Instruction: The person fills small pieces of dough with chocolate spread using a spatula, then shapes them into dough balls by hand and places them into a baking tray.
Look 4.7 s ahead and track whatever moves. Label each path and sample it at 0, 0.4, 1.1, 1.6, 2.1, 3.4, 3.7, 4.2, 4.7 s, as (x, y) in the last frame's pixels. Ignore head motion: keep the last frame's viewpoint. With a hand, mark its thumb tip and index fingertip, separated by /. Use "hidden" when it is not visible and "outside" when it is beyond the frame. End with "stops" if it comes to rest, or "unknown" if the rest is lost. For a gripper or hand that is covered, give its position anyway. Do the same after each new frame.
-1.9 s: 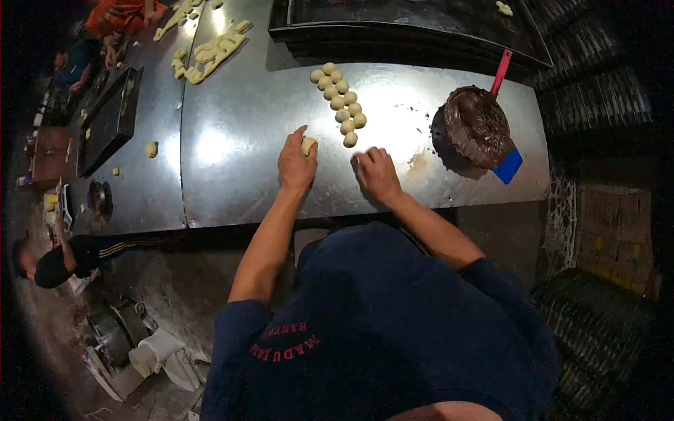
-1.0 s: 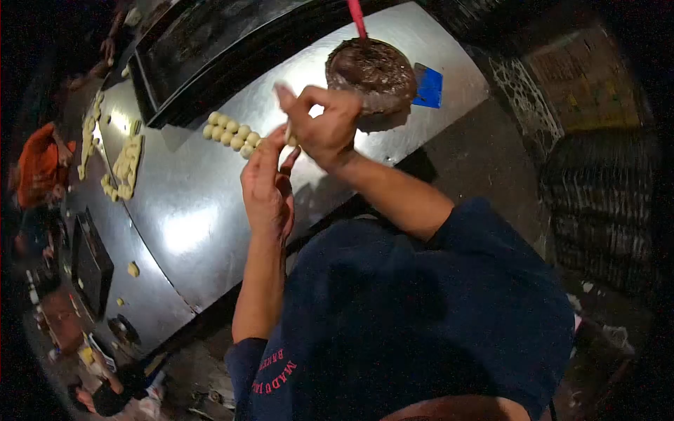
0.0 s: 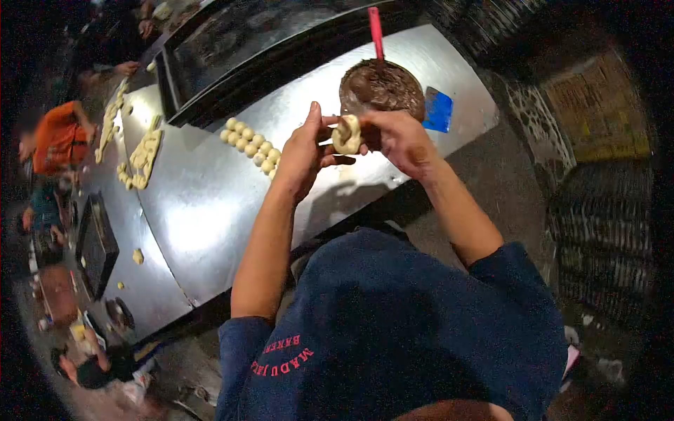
small dough piece: (347, 135) (262, 133) (183, 211) hidden hidden (282, 182) stops
small dough piece: hidden hidden (106, 219) (144, 181) (160, 209) hidden (261, 188) (396, 147) (358, 163)
small dough piece: hidden hidden hidden hidden (155, 204) (177, 220) stops
small dough piece: hidden hidden hidden hidden (157, 199) (173, 210) stops
left hand: (315, 105)/(343, 120) (251, 135)/(257, 127) (173, 212)/(166, 196) (140, 189)/(131, 173) (163, 204)/(157, 207) (243, 240)/(238, 227) (260, 193)/(257, 181) (318, 138)/(342, 156) (330, 132)/(351, 148)
right hand: (369, 125)/(357, 126) (278, 149)/(272, 127) (183, 207)/(170, 202) (216, 212)/(205, 208) (221, 198)/(214, 195) (281, 188)/(279, 177) (253, 164)/(263, 164) (397, 155)/(392, 145) (391, 148)/(372, 149)

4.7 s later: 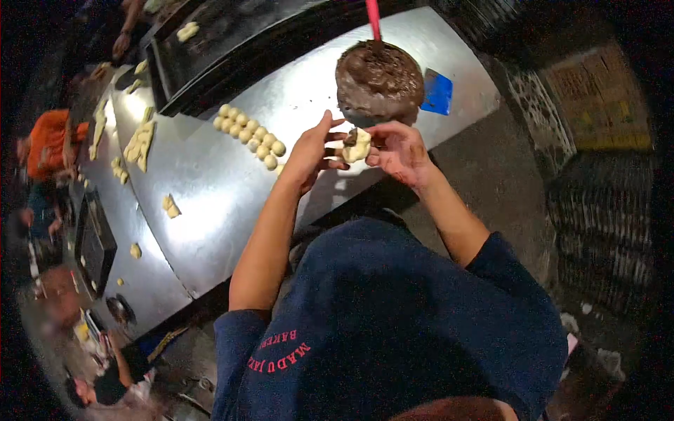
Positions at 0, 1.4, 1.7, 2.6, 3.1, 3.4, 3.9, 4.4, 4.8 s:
small dough piece: (356, 145) (260, 174) (318, 174) (296, 162) (284, 155) (280, 158) (282, 156) stops
small dough piece: (173, 210) (173, 210) (170, 208) (244, 208) (243, 210) (252, 188) (284, 121) (387, 108) (360, 121)
small dough piece: (168, 201) (168, 201) (166, 201) (198, 204) stops
left hand: (326, 114)/(348, 130) (256, 170)/(258, 156) (177, 207)/(169, 209) (251, 210)/(240, 202) (280, 166)/(263, 155) (260, 198)/(248, 184) (247, 114)/(272, 117) (324, 114)/(353, 122) (327, 97)/(348, 110)
right hand: (390, 130)/(370, 130) (269, 161)/(255, 151) (324, 175)/(314, 166) (322, 155)/(322, 151) (282, 156)/(283, 142) (282, 150)/(283, 143) (263, 106)/(286, 102) (386, 123)/(380, 113) (386, 111)/(370, 110)

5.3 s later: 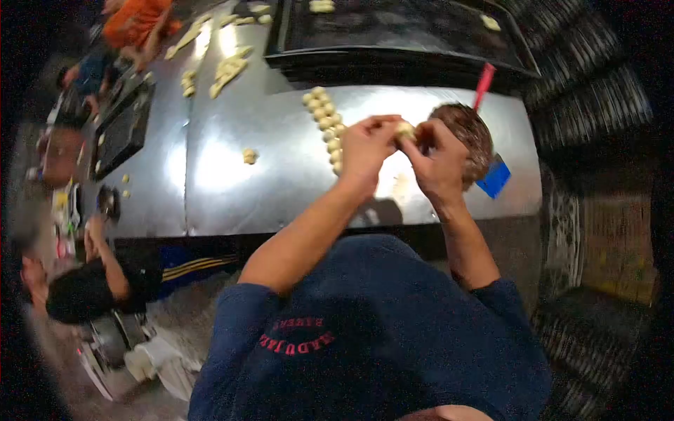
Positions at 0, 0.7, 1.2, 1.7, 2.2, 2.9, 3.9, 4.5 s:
small dough piece: (250, 156) (245, 154) (285, 172) (291, 183) (337, 172) (458, 186) (394, 139) (356, 136)
left hand: (398, 124)/(400, 120) (259, 158)/(253, 148) (283, 171)/(282, 164) (293, 186)/(292, 175) (333, 177)/(330, 166) (389, 148)/(398, 169) (381, 128)/(385, 126) (359, 133)/(365, 123)
right hand: (406, 141)/(416, 131) (385, 197)/(389, 190) (392, 172)/(393, 163) (392, 197)/(395, 192) (353, 162)/(359, 161) (457, 189)/(455, 184) (395, 140)/(409, 133) (383, 148)/(378, 128)

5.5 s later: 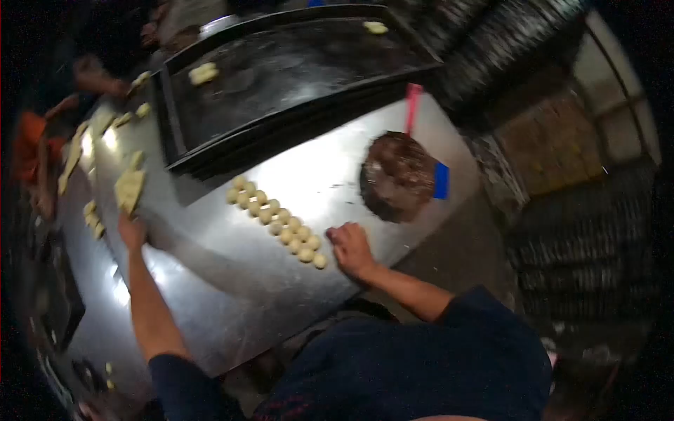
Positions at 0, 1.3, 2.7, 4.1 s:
small dough piece: (127, 208) (277, 307) (412, 229) (371, 244)
left hand: (134, 219)/(127, 207) (275, 300)/(266, 293) (356, 190)/(365, 197) (358, 234)/(348, 208)
right hand: (341, 241)/(334, 231) (354, 260)/(354, 255) (406, 218)/(400, 217) (377, 226)/(371, 214)

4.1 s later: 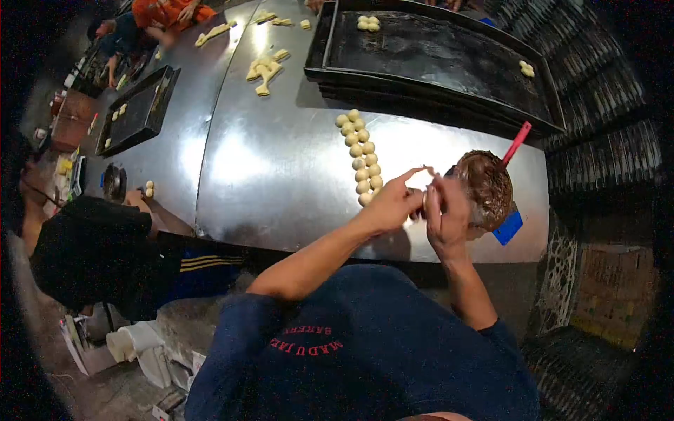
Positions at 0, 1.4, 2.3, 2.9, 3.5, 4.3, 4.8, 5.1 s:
small dough piece: (423, 202) hidden (376, 223) stops
small dough piece: (262, 91) (321, 199) (327, 206) (392, 213) (451, 219) (428, 195) hidden hidden
left hand: (419, 196)/(425, 174) (330, 204)/(325, 193) (330, 210)/(329, 196) (425, 200)/(424, 203) (417, 187)/(427, 208) (417, 180)/(422, 174) (405, 213)/(407, 202) (286, 125)/(290, 127)
right hand: (437, 197)/(438, 185) (405, 219)/(407, 211) (382, 219)/(386, 210) (443, 184)/(440, 191) (454, 225)/(451, 218) (434, 209)/(446, 200) (420, 220)/(423, 203) (414, 234)/(414, 220)

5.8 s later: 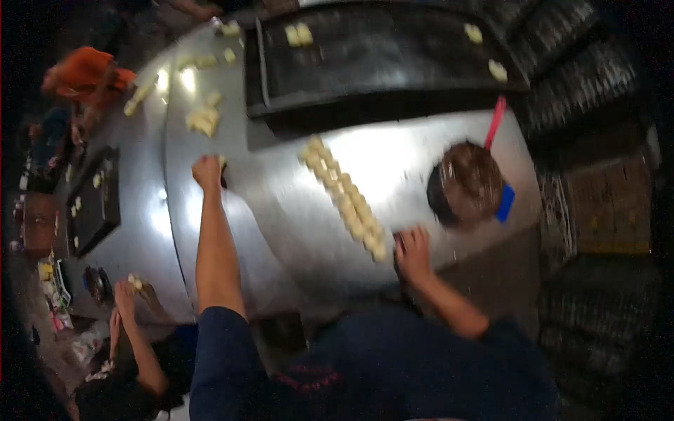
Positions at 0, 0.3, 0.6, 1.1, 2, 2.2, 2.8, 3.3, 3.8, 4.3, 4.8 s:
small dough piece: (370, 243) (370, 243) (370, 243) (370, 243) (370, 243) (370, 243) (370, 243) (357, 183) (335, 97) (317, 88) (302, 80)
small dough piece: (378, 231) (378, 231) (378, 231) (378, 231) (378, 231) (378, 231) (377, 233) (364, 174) (343, 95) (327, 84) (314, 76)
small dough piece: (379, 254) (379, 254) (379, 254) (378, 251) (378, 254) (378, 254) (378, 254) (361, 189) (337, 105) (319, 96) (303, 89)
small dough piece: hidden (418, 244) (407, 244) (389, 243) (384, 242) (384, 242) (386, 245) (371, 185) (345, 104) (329, 93) (315, 85)
small dough piece: (220, 162) (302, 259) (298, 262) stops
left hand: (211, 157)/(212, 159) (291, 250)/(289, 238) (334, 263)/(320, 249) (373, 255)/(350, 237) (288, 177)/(284, 166) (277, 181)/(276, 169) (375, 263)/(362, 246) (363, 262)/(354, 247) (306, 298)/(304, 291) (289, 276)/(290, 270) (371, 234)/(361, 224)
right hand: (406, 240)/(405, 230) (416, 250)/(418, 237) (421, 251)/(423, 246) (390, 239)/(392, 225) (321, 172)/(326, 140) (305, 176)/(308, 144) (387, 234)/(381, 220) (380, 260)/(383, 241) (331, 107)/(331, 92) (291, 84)/(306, 69) (371, 225)/(371, 213)

